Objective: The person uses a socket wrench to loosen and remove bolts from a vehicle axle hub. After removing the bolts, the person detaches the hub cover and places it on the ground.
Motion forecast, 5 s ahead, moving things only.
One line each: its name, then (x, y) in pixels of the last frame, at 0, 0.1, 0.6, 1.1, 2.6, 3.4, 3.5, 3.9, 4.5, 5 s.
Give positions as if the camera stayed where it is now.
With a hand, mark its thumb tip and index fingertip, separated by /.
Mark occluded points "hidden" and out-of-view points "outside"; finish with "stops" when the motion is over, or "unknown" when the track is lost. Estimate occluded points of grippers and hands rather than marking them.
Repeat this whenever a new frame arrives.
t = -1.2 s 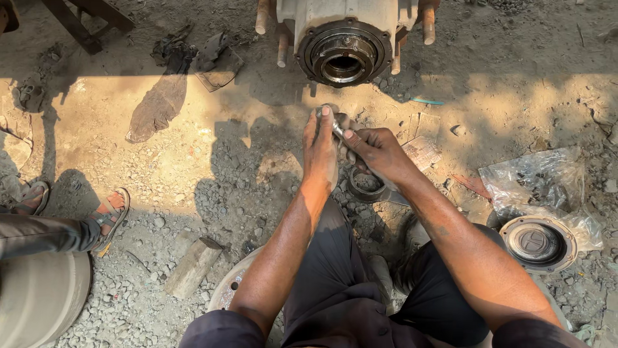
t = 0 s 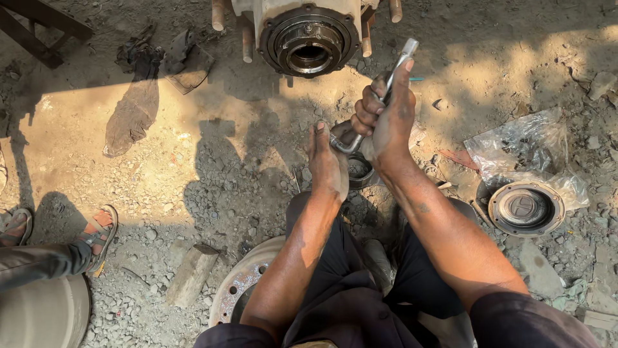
L-shaped steel socket wrench: (382, 97) (379, 97) (385, 98) (360, 37) (364, 20) (352, 12) (349, 36) outside outside (349, 24)
left hand: (318, 127)/(317, 124) (322, 127)/(321, 122) (351, 125)/(351, 104) outside (331, 11)/(331, 1) (325, 1)/outside (324, 6)/outside (327, 12)/outside (328, 10)/outside (321, 0)/outside
right hand: (413, 65)/(381, 95) (412, 71)/(380, 99) (425, 60)/(406, 74) (386, 64)/(377, 39) (368, 29)/(388, 20) (349, 21)/(356, 22) (335, 30)/(339, 36) (363, 12)/(366, 1) outside (343, 30)/(350, 31)

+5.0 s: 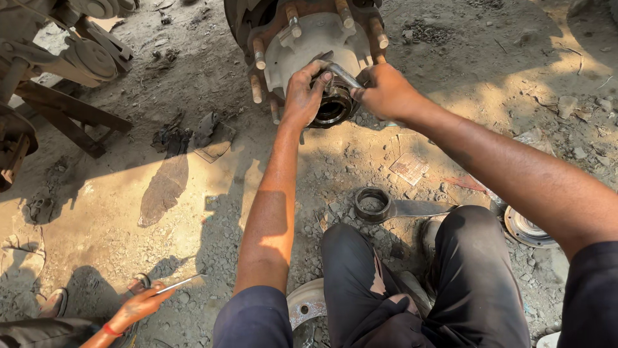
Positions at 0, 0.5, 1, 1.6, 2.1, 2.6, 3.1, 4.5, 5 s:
L-shaped steel socket wrench: (355, 86) (357, 61) (338, 104) (352, 87) (358, 64) (326, 102) (356, 55) (362, 58) (346, 94)
left hand: (333, 74)/(332, 68) (339, 78)/(331, 71) (330, 77)/(331, 71) (331, 78)/(330, 71) (334, 84)/(326, 78) (322, 82)/(328, 73) (336, 79)/(329, 75) (333, 75)/(329, 77) (326, 69)/(327, 70)
right hand: (352, 90)/(357, 90) (365, 80)/(365, 67) (335, 89)/(335, 101) (345, 90)/(356, 88) (358, 77)/(357, 61) (317, 84)/(319, 97) (365, 75)/(356, 53) (360, 67)/(365, 53) (335, 89)/(347, 94)

